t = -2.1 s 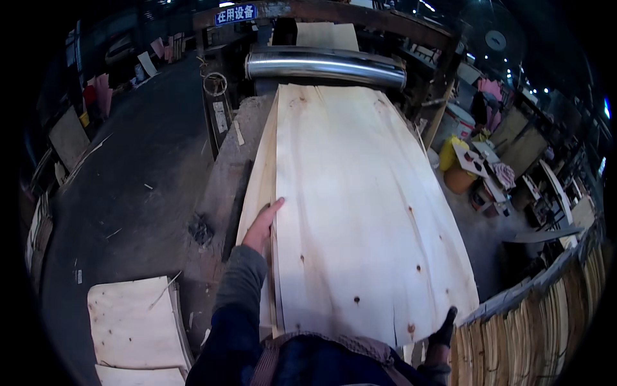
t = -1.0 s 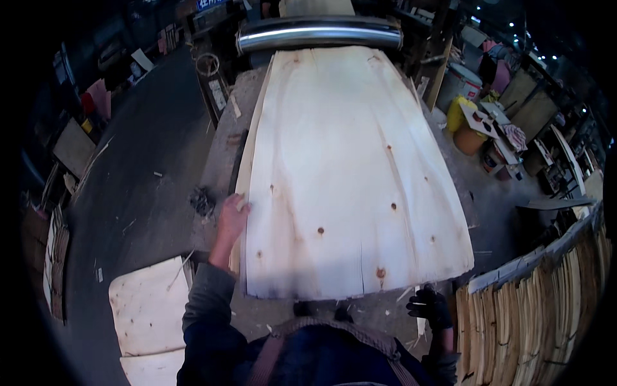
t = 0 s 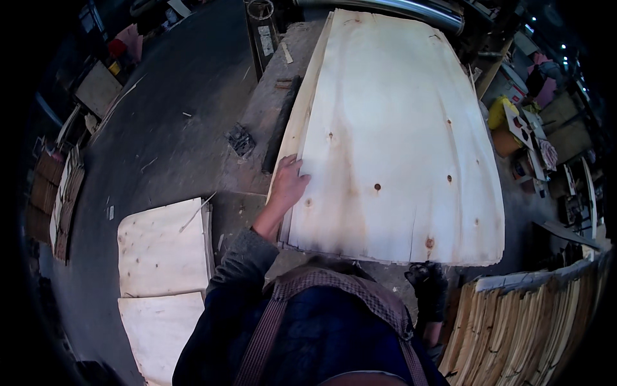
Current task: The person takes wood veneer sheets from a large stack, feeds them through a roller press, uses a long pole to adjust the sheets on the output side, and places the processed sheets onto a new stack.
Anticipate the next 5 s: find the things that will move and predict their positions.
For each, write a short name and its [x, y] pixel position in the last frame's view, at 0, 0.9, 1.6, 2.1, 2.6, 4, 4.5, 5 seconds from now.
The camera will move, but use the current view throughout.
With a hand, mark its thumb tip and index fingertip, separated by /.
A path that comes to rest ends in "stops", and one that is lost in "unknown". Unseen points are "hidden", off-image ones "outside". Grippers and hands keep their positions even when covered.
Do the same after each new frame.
pale veneer sheet with dark knots: [395, 130] [453, 62] [415, 32] [389, 4] hidden hidden hidden hidden
grey veneer sheet with orange patches: hidden [368, 220] [368, 220] [403, 119] [420, 71] hidden hidden hidden
grey veneer sheet with orange patches: hidden hidden hidden hidden [379, 196] [411, 97] [412, 42] [397, 18]
veneer sheet with swirling grain: hidden hidden hidden hidden hidden [365, 245] [365, 245] [397, 121]
left hand: [308, 177]/[302, 162] [282, 81]/[298, 73] [295, 185]/[283, 165] [306, 153]/[303, 123] [290, 128]/[286, 112] [302, 114]/[297, 92] [301, 185]/[287, 163] [302, 175]/[298, 149]
right hand: [439, 266]/[427, 265] [493, 183]/[481, 173] [412, 75]/[405, 76] [431, 251]/[410, 257] [494, 155]/[487, 147] [489, 235]/[483, 223] [439, 87]/[432, 85] [416, 164]/[402, 159]

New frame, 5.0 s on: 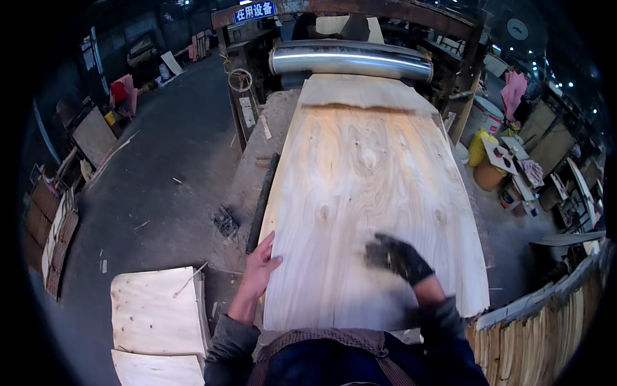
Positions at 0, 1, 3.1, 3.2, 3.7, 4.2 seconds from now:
veneer sheet with swirling grain: [366, 203] [380, 128] hidden hidden hidden hidden
knotty veneer sheet with brown streaks: hidden hidden [379, 199] [377, 197] [356, 221] [368, 208]
left hand: [281, 261]/[276, 236] [291, 263]/[278, 242] [278, 265]/[278, 242] [280, 262]/[282, 238] [272, 245]/[273, 221] [291, 260]/[287, 241]
right hand: [390, 239]/[376, 234] [424, 171]/[419, 166] [376, 220]/[366, 216] [380, 261]/[367, 258] [420, 327]/[411, 324] [411, 323]/[401, 324]

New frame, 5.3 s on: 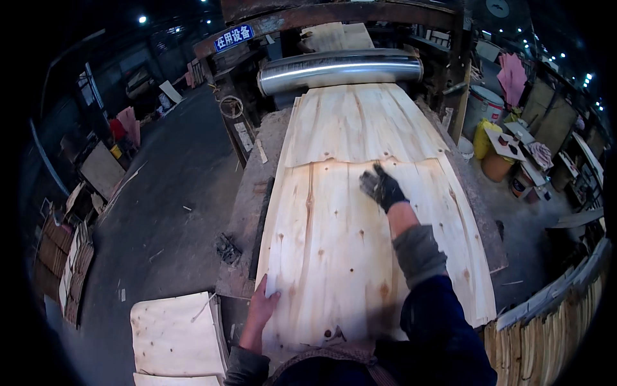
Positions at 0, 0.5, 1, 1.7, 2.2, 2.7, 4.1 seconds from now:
knotty veneer sheet with brown streaks: [359, 124] [332, 104] hidden hidden hidden hidden hidden
knotty veneer sheet with brown streaks: [362, 236] [354, 222] [350, 193] [320, 117] [320, 117] hidden hidden
pale veneer sheet with fine cracks: hidden hidden [353, 320] [353, 320] [352, 230] [354, 194] [326, 104]
veneer sheet with a long split: hidden hidden hidden hidden hidden [345, 319] [336, 239]
left hand: [277, 296]/[267, 276] [266, 283]/[265, 253] [247, 265]/[251, 255] [282, 299]/[271, 281] [276, 293]/[273, 267] [247, 253]/[249, 240] [259, 267]/[254, 237]
right hand: [378, 167]/[368, 170] [401, 331]/[387, 335] [419, 278]/[412, 267] [366, 241]/[355, 239] [398, 343]/[387, 343] [420, 281]/[410, 279] [414, 333]/[400, 336]

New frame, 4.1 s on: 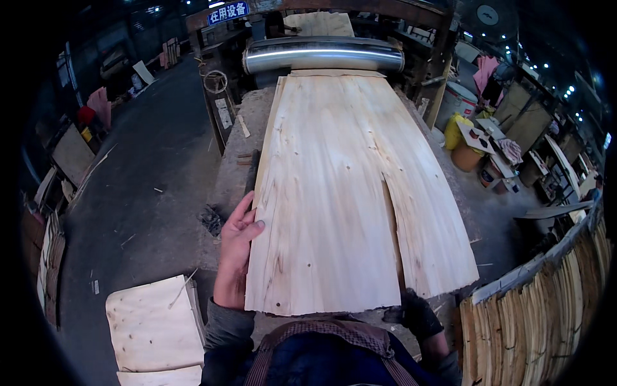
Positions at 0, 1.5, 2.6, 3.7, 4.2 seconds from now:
veneer sheet with a long split: [347, 188] [338, 79] hidden hidden hidden
pale veneer sheet with cracked end: hidden [356, 186] [350, 128] hidden hidden
veneer sheet with long brown stripes: hidden hidden [344, 241] [351, 182] [349, 124]
left hand: [261, 225]/[254, 196] [272, 250]/[269, 229] [273, 266]/[255, 247] [260, 234]/[251, 207] [270, 265]/[256, 251]
right hand: [407, 293]/[393, 297] [370, 287]/[357, 288] [363, 167]/[360, 166] [402, 295]/[392, 296] [378, 168]/[371, 174]

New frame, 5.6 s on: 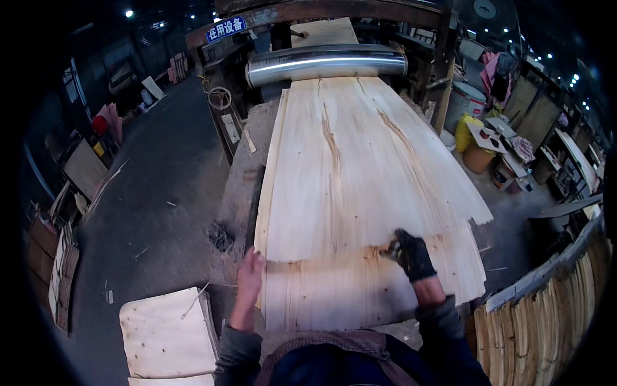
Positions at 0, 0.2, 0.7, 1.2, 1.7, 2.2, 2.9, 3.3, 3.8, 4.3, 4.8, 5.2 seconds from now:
veneer sheet with long brown stripes: [362, 164] [352, 132] [326, 95] [326, 95] hidden hidden hidden hidden hidden hidden hidden hidden
veneer sheet with three brown stripes: [352, 294] [352, 294] [352, 294] [352, 199] [352, 149] [340, 113] [340, 113] hidden hidden hidden hidden hidden
veneer sheet with orange streak and round knot: hidden hidden hidden hidden [359, 278] [359, 278] [357, 199] [360, 194] [346, 182] stops
long wooden pole: hidden hidden hidden hidden hidden hidden hidden [447, 181] [450, 172] [469, 181] [439, 121] [358, 95]
left hand: [263, 261]/[252, 249] [282, 282]/[264, 264] [275, 282]/[263, 262] [269, 260]/[261, 232] [272, 274]/[256, 260] [275, 283]/[263, 268] [266, 268]/[261, 237] [263, 282]/[256, 266] [376, 243]/[369, 226] [489, 222]/[493, 223] [464, 175]/[464, 167] [330, 226]/[316, 212]
right hand: [398, 233]/[393, 238] [380, 183]/[378, 184] [348, 242]/[337, 240] [399, 319]/[392, 320] [392, 215]/[388, 217] [357, 188]/[349, 188] [398, 322]/[387, 325] [488, 267]/[491, 259] [473, 274]/[471, 263] [509, 280]/[492, 275] [489, 264]/[474, 253] [379, 198]/[381, 186]

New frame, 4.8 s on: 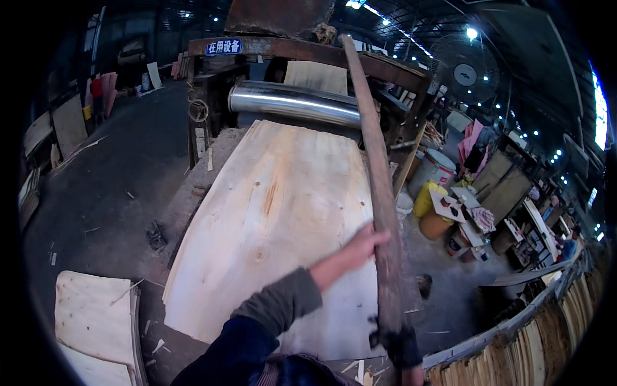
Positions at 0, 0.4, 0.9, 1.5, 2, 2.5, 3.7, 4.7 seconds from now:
long wooden pole: [379, 179] [314, 141] [307, 123] [336, 109] [327, 119] [328, 129] [327, 117] [326, 127]
left hand: [385, 233]/[389, 226] [251, 255]/[242, 239] [249, 261]/[241, 245] [247, 259]/[240, 244] [245, 258]/[239, 244] [244, 260]/[239, 245] [238, 219]/[240, 209] [293, 242]/[322, 185]
right hand: [395, 325]/[382, 311] [299, 240]/[306, 230] [284, 205]/[288, 198] [327, 172]/[325, 167] [322, 196]/[321, 193] stops

